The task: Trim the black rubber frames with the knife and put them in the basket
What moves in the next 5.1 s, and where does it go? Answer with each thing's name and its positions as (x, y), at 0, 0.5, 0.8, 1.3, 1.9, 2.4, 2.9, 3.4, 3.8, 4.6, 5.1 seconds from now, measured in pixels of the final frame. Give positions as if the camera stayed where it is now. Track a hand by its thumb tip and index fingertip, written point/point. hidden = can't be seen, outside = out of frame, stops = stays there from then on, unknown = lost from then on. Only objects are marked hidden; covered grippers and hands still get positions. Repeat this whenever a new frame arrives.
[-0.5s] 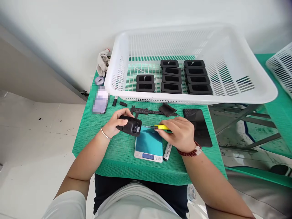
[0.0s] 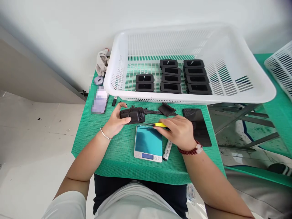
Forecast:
black rubber frame: (133, 116) (132, 115) (130, 115) (129, 114) (130, 115) (128, 119) (127, 120) stops
yellow utility knife: (162, 125) (162, 124) (162, 124) (161, 125) (164, 123) (161, 126) (158, 128) (156, 131) (156, 131) (157, 130) (157, 126)
left hand: (131, 119)/(126, 108) (127, 111)/(127, 107) (127, 111)/(126, 106) (126, 110)/(125, 105) (126, 112)/(127, 106) (125, 114)/(127, 109) (124, 112)/(128, 110) (126, 112)/(129, 111) (128, 113)/(131, 113) (124, 109)/(126, 110) (125, 109)/(127, 110)
right hand: (154, 126)/(160, 124) (155, 125)/(160, 123) (156, 124)/(161, 122) (155, 125)/(160, 124) (157, 122)/(163, 121) (153, 127)/(158, 125) (149, 130)/(155, 127) (149, 133)/(153, 129) (149, 132)/(154, 129) (151, 130)/(155, 127) (150, 129)/(154, 126)

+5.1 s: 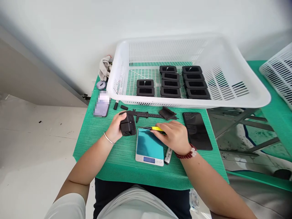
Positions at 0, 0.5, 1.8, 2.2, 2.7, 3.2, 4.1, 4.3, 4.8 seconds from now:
black rubber frame: (128, 124) (129, 124) (129, 125) (128, 124) (128, 125) (127, 125) (131, 133) (130, 133) (133, 130)
yellow utility knife: (158, 129) (158, 134) (157, 135) (156, 136) (155, 136) (157, 133) (163, 132) (160, 131) (167, 129)
left hand: (127, 113)/(129, 114) (129, 115)/(129, 115) (130, 117)/(130, 119) (127, 114)/(128, 115) (128, 116)/(129, 115) (128, 116)/(128, 117) (134, 124)/(133, 125) (134, 125)/(133, 126) (134, 127)/(134, 126)
right hand: (151, 132)/(155, 130) (152, 134)/(155, 131) (151, 135)/(156, 131) (150, 138)/(154, 133) (149, 138)/(153, 133) (151, 134)/(155, 131) (154, 133)/(158, 130) (154, 133)/(158, 130) (158, 129)/(162, 127)

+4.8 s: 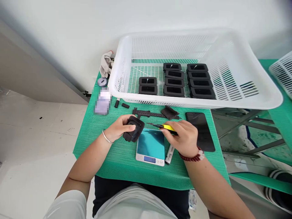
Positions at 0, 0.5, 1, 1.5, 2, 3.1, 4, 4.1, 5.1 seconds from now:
black rubber frame: (134, 129) (131, 127) (133, 124) (134, 132) (137, 127) (131, 116) (136, 120) stops
yellow utility knife: (169, 128) (166, 129) (168, 125) (166, 129) (167, 126) (163, 124) (169, 124) stops
left hand: (136, 126)/(135, 125) (134, 118)/(134, 119) (136, 118)/(138, 114) (139, 129)/(141, 126) (145, 139)/(141, 126) (127, 114)/(127, 107) (137, 122)/(140, 114) (137, 122)/(140, 114) (138, 124)/(139, 111)

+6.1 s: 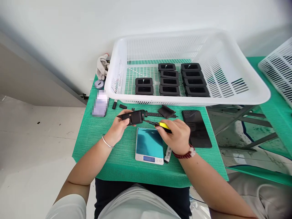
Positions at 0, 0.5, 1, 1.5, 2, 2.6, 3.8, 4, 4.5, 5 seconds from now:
black rubber frame: (132, 117) (139, 124) (138, 123) (138, 122) (141, 126) (140, 125) (142, 129) (137, 121) (123, 113) (122, 112)
yellow utility knife: (164, 126) (165, 125) (163, 127) (170, 124) (165, 126) (169, 122) (171, 127) (168, 121) (167, 123) (180, 129)
left hand: (130, 119)/(133, 112) (142, 131)/(141, 119) (140, 130)/(140, 119) (140, 131)/(140, 120) (144, 136)/(141, 124) (143, 137)/(140, 124) (144, 139)/(142, 126) (139, 129)/(137, 118) (125, 111)/(124, 108) (117, 104)/(128, 106)
right hand: (158, 124)/(161, 124) (156, 124)/(161, 123) (156, 125)/(161, 125) (159, 123)/(163, 123) (157, 125)/(160, 125) (158, 123)/(161, 124) (157, 126)/(158, 126) (158, 122)/(160, 121) (159, 119)/(159, 111) (153, 115)/(153, 115)

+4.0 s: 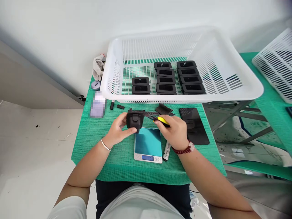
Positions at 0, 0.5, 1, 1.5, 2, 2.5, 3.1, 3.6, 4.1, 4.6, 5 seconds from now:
black rubber frame: (135, 120) (120, 113) (119, 113) (114, 111) (122, 112) (122, 119) (124, 118) (124, 114) (128, 110) (131, 112) (132, 112)
yellow utility knife: (163, 120) (163, 122) (175, 128) stops
black caliper: (146, 113) (146, 113) (145, 114) (144, 112) (145, 117) (139, 123) (141, 125) (145, 122) (150, 117) (147, 119) (145, 119)
left hand: (136, 129)/(134, 118) (121, 111)/(121, 108) (113, 105)/(125, 106) (108, 104)/(116, 103) (117, 108)/(123, 105) (113, 108)/(127, 109) (118, 115)/(128, 110) (111, 110)/(122, 105) (116, 108)/(123, 102) (118, 111)/(124, 105) (120, 114)/(128, 107)
right hand: (155, 121)/(157, 120) (156, 118)/(156, 110) (150, 114)/(151, 115) (150, 113)/(148, 115) (151, 117)/(147, 112) (140, 125)/(143, 118) (146, 126)/(145, 117) (148, 124)/(148, 118) (152, 121)/(159, 119) (154, 122)/(157, 117) (157, 122)/(154, 112)

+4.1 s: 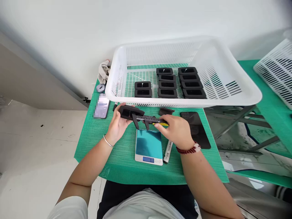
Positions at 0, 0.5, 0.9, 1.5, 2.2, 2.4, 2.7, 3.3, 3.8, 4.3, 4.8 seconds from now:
black rubber frame: (130, 112) (133, 113) (135, 113) (130, 112) (131, 117) (134, 119) (130, 116) (130, 116) (128, 113) (126, 114) (127, 119)
black caliper: (151, 119) (148, 121) (146, 121) (150, 116) (151, 114) (153, 115) (155, 112) (154, 115) (160, 109) (154, 116) (156, 113)
left hand: (120, 110)/(126, 104) (121, 112)/(127, 106) (123, 115)/(131, 109) (120, 115)/(126, 107) (135, 128)/(126, 117) (138, 131)/(129, 118) (135, 126)/(126, 115) (136, 126)/(126, 116) (123, 116)/(127, 112) (117, 112)/(126, 113) (119, 110)/(126, 113)
right hand: (153, 123)/(160, 122) (155, 123)/(158, 119) (158, 124)/(155, 114) (158, 122)/(163, 112) (155, 122)/(161, 114) (154, 122)/(161, 117) (153, 121)/(159, 118) (155, 120)/(163, 121) (161, 118)/(166, 118) (155, 121)/(163, 122) (158, 120)/(164, 119)

